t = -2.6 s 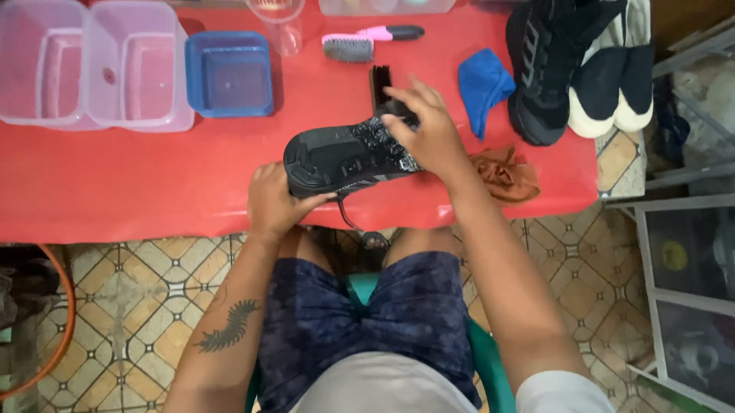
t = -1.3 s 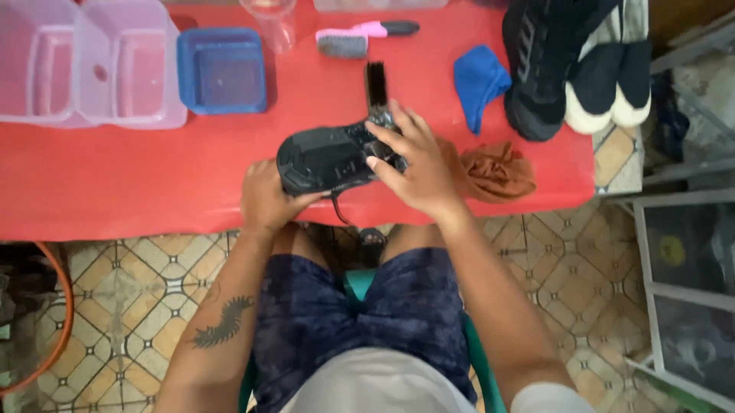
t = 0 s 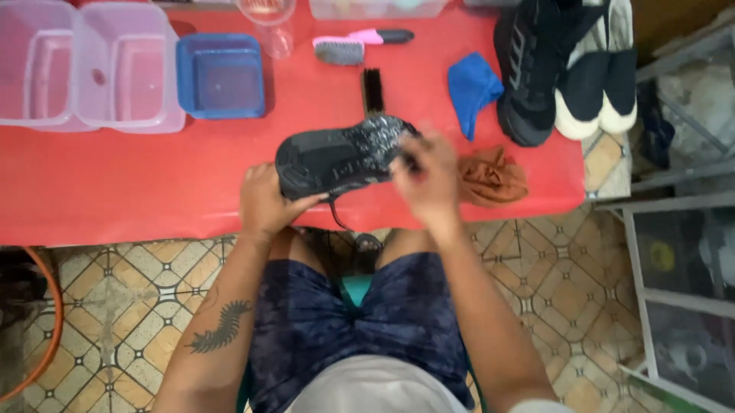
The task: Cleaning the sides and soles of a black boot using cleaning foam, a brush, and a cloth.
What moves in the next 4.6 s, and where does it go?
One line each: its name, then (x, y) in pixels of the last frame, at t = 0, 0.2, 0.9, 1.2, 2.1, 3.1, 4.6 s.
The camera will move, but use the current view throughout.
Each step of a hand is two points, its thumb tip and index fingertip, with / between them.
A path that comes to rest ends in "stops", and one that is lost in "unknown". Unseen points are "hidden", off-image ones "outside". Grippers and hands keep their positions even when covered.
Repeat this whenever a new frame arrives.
black scrubbing brush: (410, 154) (411, 155) (275, 72) (211, 74) (236, 87) hidden (424, 155)
right hand: (396, 162)/(398, 142) (395, 158)/(399, 135) (271, 55)/(274, 59) (202, 94)/(204, 65) (229, 109)/(230, 75) unknown

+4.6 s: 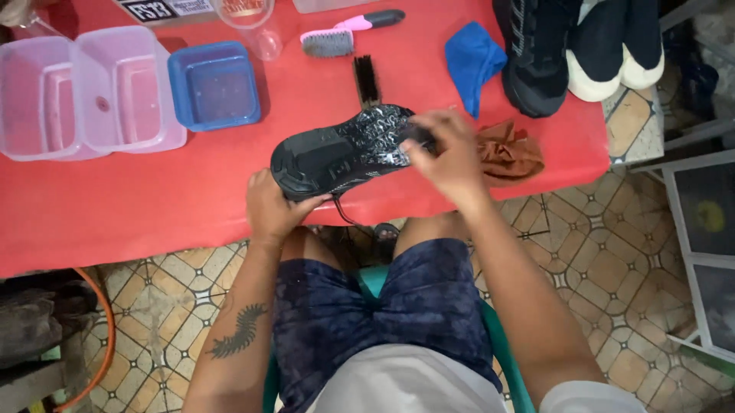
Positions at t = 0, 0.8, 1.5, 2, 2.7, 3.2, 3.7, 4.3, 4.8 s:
black scrubbing brush: (420, 137) (409, 125) (387, 153) (412, 134) (372, 152) (391, 121) (366, 127) (377, 124) (383, 105)
right hand: (404, 146)/(412, 121) (389, 141)/(395, 117) (376, 161)/(377, 135) (392, 151)/(395, 127) (362, 157)/(361, 128) (375, 136)/(377, 103) (360, 139)/(356, 105) (368, 139)/(364, 111) (367, 127)/(362, 97)

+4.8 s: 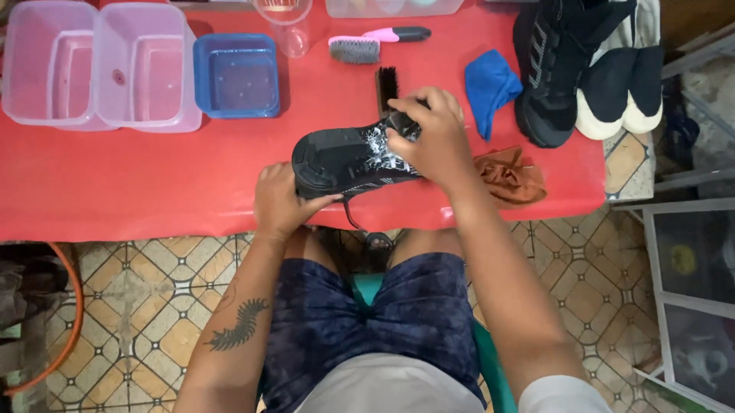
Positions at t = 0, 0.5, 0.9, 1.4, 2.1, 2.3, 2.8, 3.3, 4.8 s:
black boot: (366, 158) (358, 163) (366, 162) (352, 163) (367, 159) stops
black scrubbing brush: (404, 120) (372, 131) (389, 111) (365, 132) (416, 153) (396, 157) (418, 148) (430, 162) (440, 143)
right hand: (386, 139)/(386, 110) (358, 138)/(356, 107) (367, 121)/(367, 93) (349, 141)/(347, 111) (390, 161)/(393, 135) (378, 167)/(379, 140) (393, 162)/(399, 136) (415, 168)/(421, 148) (424, 144)/(428, 126)

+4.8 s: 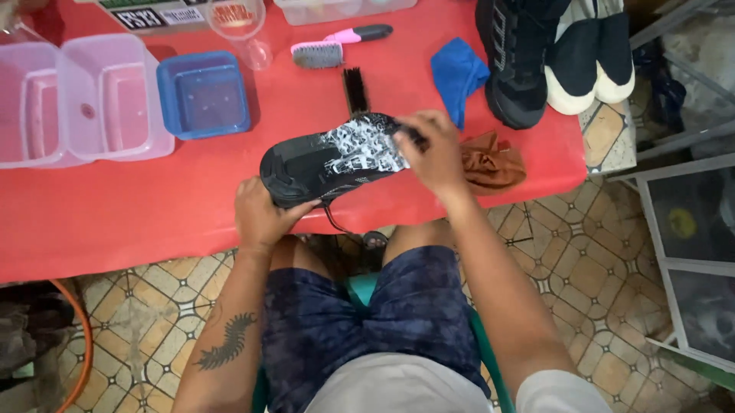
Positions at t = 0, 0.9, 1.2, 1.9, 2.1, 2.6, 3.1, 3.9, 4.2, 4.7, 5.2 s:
black scrubbing brush: (412, 135) (386, 122) (378, 119) (361, 113) (379, 100) (349, 116) (360, 108) (405, 139) (387, 145) (364, 161) (391, 138)
right hand: (397, 138)/(398, 120) (375, 129)/(376, 107) (368, 129)/(369, 104) (351, 118)/(351, 97) (359, 106)/(363, 89) (336, 120)/(331, 99) (338, 114)/(339, 92) (385, 147)/(386, 131) (364, 154)/(362, 134) (348, 174)/(342, 149) (370, 143)/(370, 122)

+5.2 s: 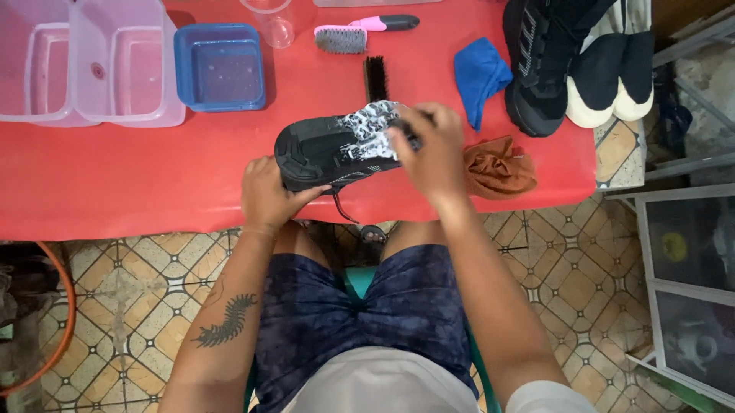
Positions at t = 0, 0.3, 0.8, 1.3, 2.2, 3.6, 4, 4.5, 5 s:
black scrubbing brush: (409, 133) (382, 150) (444, 151) (425, 136) (431, 132) (379, 113) (405, 113) (358, 115) (378, 101)
right hand: (387, 137)/(390, 115) (367, 152)/(368, 129) (430, 152)/(434, 132) (418, 125)/(419, 111) (420, 138)/(422, 120) (366, 115)/(366, 98) (386, 119)/(387, 100) (346, 112)/(343, 93) (356, 108)/(354, 88)

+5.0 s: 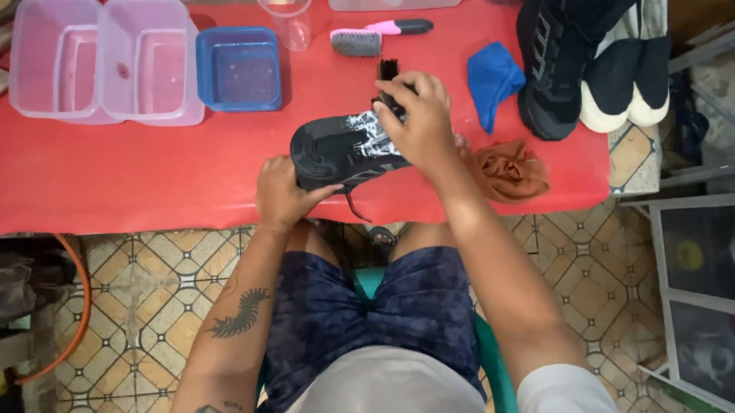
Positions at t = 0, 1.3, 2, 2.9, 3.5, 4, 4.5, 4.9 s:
black scrubbing brush: (393, 103) (368, 139) (404, 146) (399, 145) (367, 156) (398, 143) (385, 157) (364, 160)
right hand: (371, 110)/(370, 91) (350, 150)/(344, 128) (384, 151)/(381, 129) (374, 148)/(375, 126) (351, 164)/(347, 139) (374, 148)/(374, 128) (361, 171)/(360, 146) (343, 174)/(337, 147)

